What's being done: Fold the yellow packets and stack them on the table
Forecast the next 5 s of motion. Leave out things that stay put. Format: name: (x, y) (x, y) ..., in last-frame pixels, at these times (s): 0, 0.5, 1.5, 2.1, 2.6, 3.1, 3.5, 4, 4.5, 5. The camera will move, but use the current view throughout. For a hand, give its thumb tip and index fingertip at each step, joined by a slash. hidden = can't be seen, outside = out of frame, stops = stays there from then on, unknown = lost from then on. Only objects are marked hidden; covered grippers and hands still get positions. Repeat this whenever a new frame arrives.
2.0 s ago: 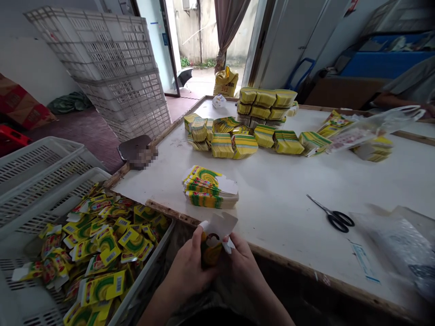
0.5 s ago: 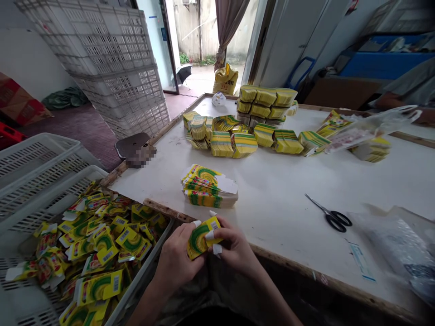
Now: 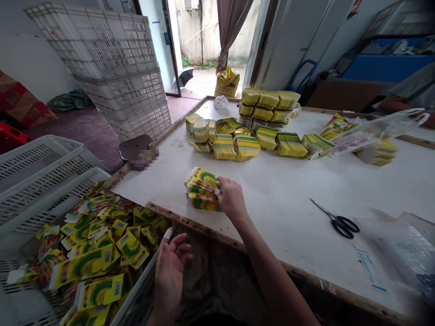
yellow packet: (205, 180) (204, 184) (197, 229) (210, 245) (215, 250) (208, 246) (205, 243) (158, 265) (90, 297) (90, 297)
yellow packet: hidden hidden hidden hidden hidden hidden (213, 183) (205, 181) (182, 221) (197, 232)
left hand: (167, 239)/(172, 230) (188, 229)/(193, 221) unknown
right hand: (220, 189)/(214, 179) (221, 196)/(217, 184) (202, 247)/(205, 238) (221, 246)/(221, 225) (213, 245)/(208, 221) (217, 251)/(209, 229) (213, 254)/(207, 240) (221, 191)/(216, 179) (207, 231)/(204, 205) (204, 253)/(211, 243)

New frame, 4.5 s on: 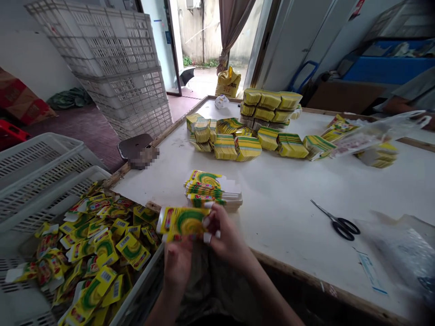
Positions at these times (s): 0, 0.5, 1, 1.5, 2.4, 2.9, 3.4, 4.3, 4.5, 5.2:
yellow packet: (184, 222) (198, 233) (189, 233) (202, 235) (218, 251) (211, 250) (210, 251) (105, 249) stops
yellow packet: hidden hidden hidden hidden hidden hidden (213, 183) (204, 183) (202, 185) (196, 235)
left hand: (170, 242)/(183, 220) (200, 238)/(197, 231) (202, 239)/(192, 221) (194, 238)/(197, 233) (222, 268)/(211, 233) (217, 261)/(204, 229) (206, 266)/(211, 236) (149, 241)/(171, 228) (163, 237)/(182, 224) unknown
right hand: (208, 232)/(205, 206) (206, 255)/(212, 245) (206, 248)/(197, 244) (214, 240)/(208, 237) (220, 239)/(213, 223) (218, 251)/(209, 227) (225, 263)/(207, 260) (222, 191)/(214, 181) (222, 200)/(216, 184) (203, 252)/(205, 238)

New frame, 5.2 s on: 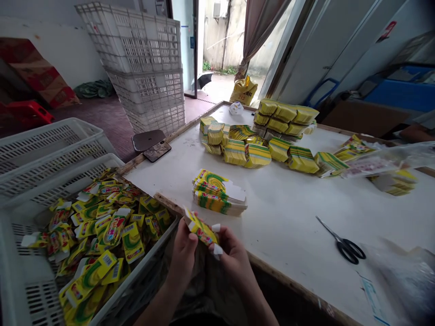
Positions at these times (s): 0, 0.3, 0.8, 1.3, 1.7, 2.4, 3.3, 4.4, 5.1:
yellow packet: (201, 229) (208, 229) (220, 244) (213, 253) (210, 247) hidden (123, 263) stops
yellow packet: hidden hidden hidden hidden (220, 185) (211, 182) (199, 226) (213, 238) (212, 250)
right hand: (206, 246)/(208, 233) (230, 240)/(223, 240) (229, 235)/(232, 214) (217, 252)/(210, 229) (220, 256)/(210, 242) (226, 192)/(222, 178) (201, 247)/(206, 228) (225, 246)/(224, 232) (216, 258)/(212, 229)

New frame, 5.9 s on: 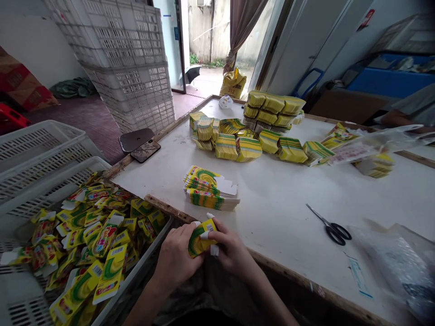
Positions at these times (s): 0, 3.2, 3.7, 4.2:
yellow packet: (202, 238) (149, 246) stops

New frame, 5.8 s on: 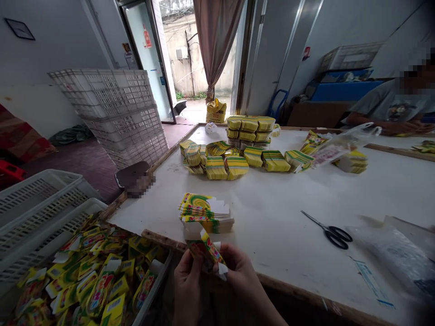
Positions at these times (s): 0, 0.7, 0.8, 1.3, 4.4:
yellow packet: (207, 250) (211, 285) (212, 282) (218, 269) (90, 323)
yellow packet: (205, 206) (205, 206) (205, 206) (205, 206) (199, 252)
left hand: (200, 252)/(204, 249) (207, 298)/(200, 244) (221, 315)/(214, 254) (222, 286)/(211, 250) unknown
right hand: (210, 269)/(210, 255) (224, 278)/(219, 284) (218, 285)/(214, 291) (220, 257)/(208, 250) (204, 273)/(205, 256)

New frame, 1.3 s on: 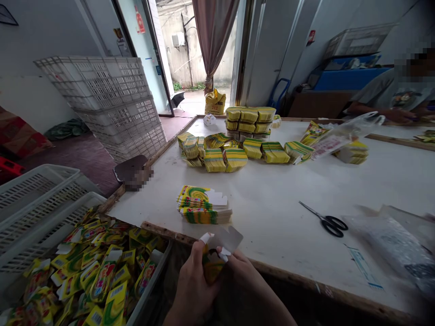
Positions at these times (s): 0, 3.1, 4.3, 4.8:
yellow packet: (216, 257) (90, 310) stops
yellow packet: (203, 197) (197, 242) (209, 253) (204, 258)
right hand: (218, 246)/(206, 240) (202, 262)/(203, 246) (208, 266)/(202, 238) (215, 265)/(203, 251)

